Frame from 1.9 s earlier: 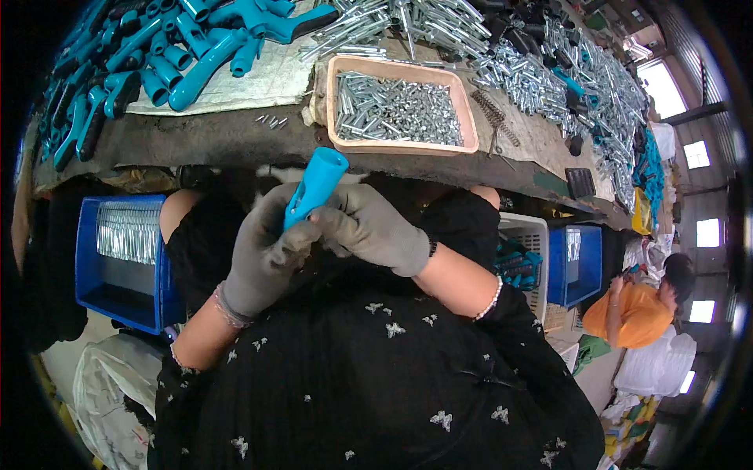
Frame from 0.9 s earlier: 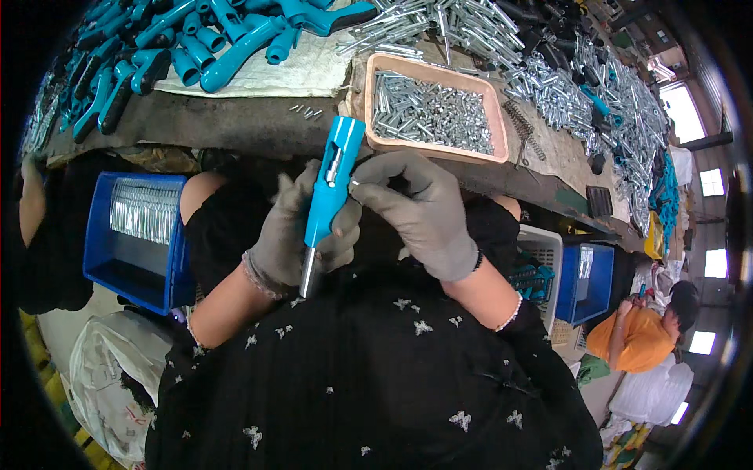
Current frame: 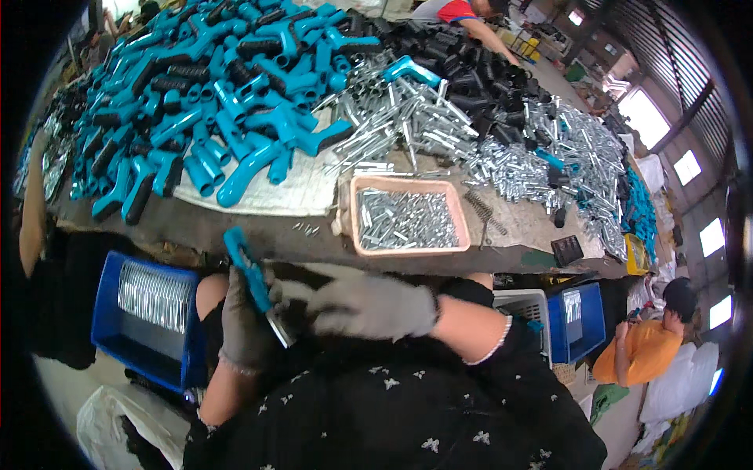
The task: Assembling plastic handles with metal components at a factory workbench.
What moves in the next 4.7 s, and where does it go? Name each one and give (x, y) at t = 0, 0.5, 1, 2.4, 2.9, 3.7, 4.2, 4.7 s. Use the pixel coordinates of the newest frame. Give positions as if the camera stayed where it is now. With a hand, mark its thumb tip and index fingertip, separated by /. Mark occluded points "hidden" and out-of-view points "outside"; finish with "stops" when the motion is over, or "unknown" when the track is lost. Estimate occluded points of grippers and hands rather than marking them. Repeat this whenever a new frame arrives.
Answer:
teal nozzle barrel with metal stem: (251, 275) (276, 298) (325, 298) (376, 317) (345, 313) (337, 316) (250, 317) (230, 313)
black plastic sleeve: hidden (464, 85) (459, 205) (380, 295) (349, 294) (346, 310) (256, 310) (231, 305)
metal coil spring: hidden hidden hidden hidden (494, 218) (391, 293) (299, 284) (233, 275)
left hand: (232, 268)/(257, 267) (259, 291)/(286, 293) (314, 297)/(335, 296) (371, 302)/(380, 302) (347, 307)/(354, 304) (348, 328)/(345, 312) (267, 329)/(245, 303) (235, 324)/(234, 309)
right hand: (322, 330)/(306, 304) (465, 102)/(462, 85) (474, 215)/(451, 179) (384, 304)/(396, 255) (502, 222)/(507, 214) (414, 282)/(410, 270) (286, 285)/(298, 289) (240, 176)/(228, 167)

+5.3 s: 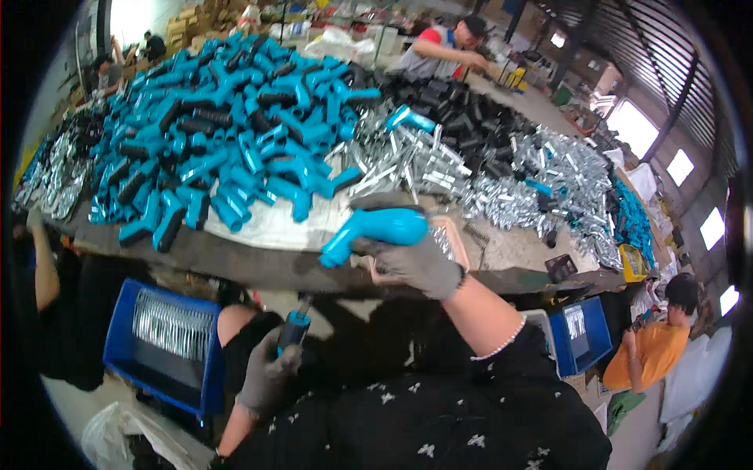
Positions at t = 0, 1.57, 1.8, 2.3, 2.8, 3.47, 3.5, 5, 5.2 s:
teal nozzle barrel with metal stem: (289, 340) (365, 362) (366, 361) (368, 357) (385, 369) (386, 373) (383, 369) (290, 345) (282, 351)
black plastic sleeve: (292, 334) (377, 359) (379, 357) (384, 352) (397, 366) (391, 375) (388, 374) (263, 346) (253, 357)
teal pistol handle with black grip: (374, 228) (443, 331) (390, 317) (444, 325) (416, 362) (427, 360) (420, 351) (226, 337) (206, 345)
left hand: (298, 345)/(299, 334) (379, 369)/(371, 347) (366, 360)/(358, 343) (384, 382)/(382, 353) (376, 385)/(373, 359) (373, 401)/(376, 370) (373, 402)/(377, 372) (310, 347)/(316, 325) (301, 344)/(307, 329)
right hand: (355, 245)/(356, 203) (462, 313)/(438, 276) (461, 352)/(443, 336) (458, 279)/(445, 265) (442, 349)/(408, 327) (474, 345)/(461, 308) (469, 343)/(456, 302) (359, 342)/(352, 328) (350, 340)/(343, 339)

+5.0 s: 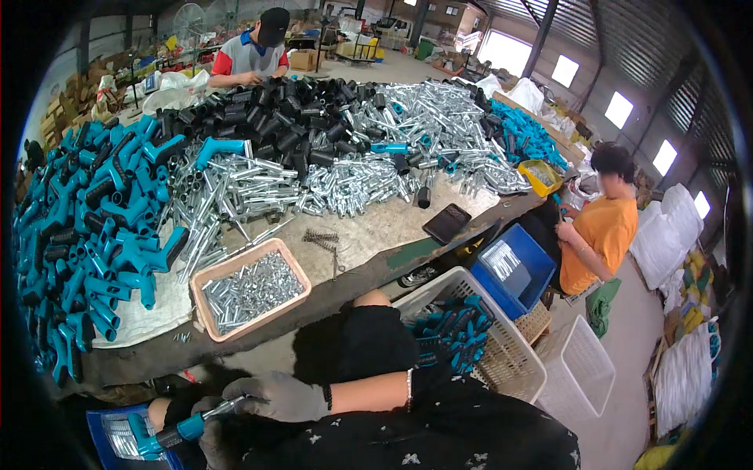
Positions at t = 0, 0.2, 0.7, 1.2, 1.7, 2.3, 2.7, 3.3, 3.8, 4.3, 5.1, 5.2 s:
teal nozzle barrel with metal stem: (189, 428) (196, 432) (195, 436) (196, 434) (198, 433) (199, 432) (199, 427) (259, 400) (296, 374) (270, 384) hidden hidden
black plastic sleeve: (169, 437) (177, 446) (176, 448) (176, 446) (176, 443) (178, 443) (177, 436) (273, 399) (302, 363) (282, 379) hidden hidden
teal pistol handle with black grip: (142, 439) (141, 450) (141, 450) (143, 447) (142, 444) (144, 445) (145, 438) (294, 402) (320, 344) hidden hidden hidden
left hand: (209, 422)/(210, 398) (209, 419)/(212, 401) (209, 419)/(217, 406) (212, 421)/(218, 408) (216, 421)/(221, 409) (221, 417)/(225, 407) (223, 415)/(227, 403) (260, 403)/(257, 392) (233, 383)/(226, 372) (240, 384)/(232, 370) (290, 382)/(289, 380) (290, 381)/(288, 378)
right hand: (238, 405)/(229, 393) (241, 402)/(238, 402) (243, 408)/(237, 395) (249, 404)/(244, 397) (252, 410)/(247, 397) (251, 406)/(240, 389) (259, 406)/(253, 394) (309, 393)/(284, 379) (310, 349)/(323, 334) (288, 386)/(288, 367) (290, 380)/(296, 380) (288, 377)/(293, 375)

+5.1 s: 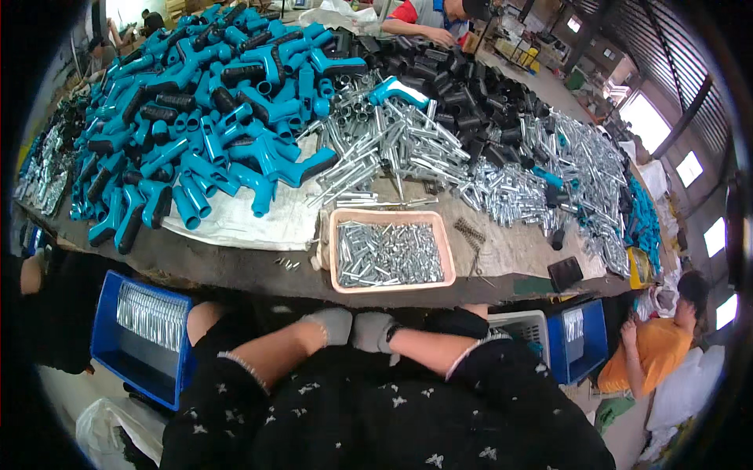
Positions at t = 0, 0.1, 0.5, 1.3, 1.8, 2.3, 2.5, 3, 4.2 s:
left hand: (346, 339)/(344, 335) (346, 337)/(344, 332) (336, 330)/(334, 323) (334, 340)/(341, 328) (342, 340)/(336, 337) (346, 336)/(354, 333) (339, 338)/(342, 333) (351, 336)/(352, 334) (327, 359)/(344, 341)
right hand: (350, 338)/(353, 340) (348, 334)/(352, 334) (345, 344)/(349, 340) (338, 339)/(341, 335) (347, 348)/(352, 344) (354, 350)/(358, 347) (346, 340)/(351, 340) (350, 345)/(356, 342) (562, 378)/(569, 373)

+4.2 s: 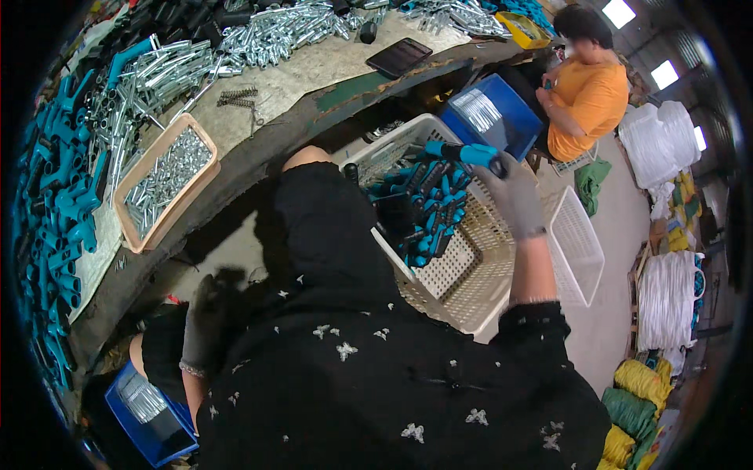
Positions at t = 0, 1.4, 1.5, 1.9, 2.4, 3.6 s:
left hand: (228, 306)/(224, 280) (111, 256)/(92, 246) (114, 256)/(96, 247) (112, 249)/(97, 241) (102, 219)/(98, 208) (109, 82)/(104, 90)
right hand: (478, 167)/(489, 157) outside outside (140, 156)/(135, 152) (278, 105)/(275, 97) (267, 140)/(259, 126)

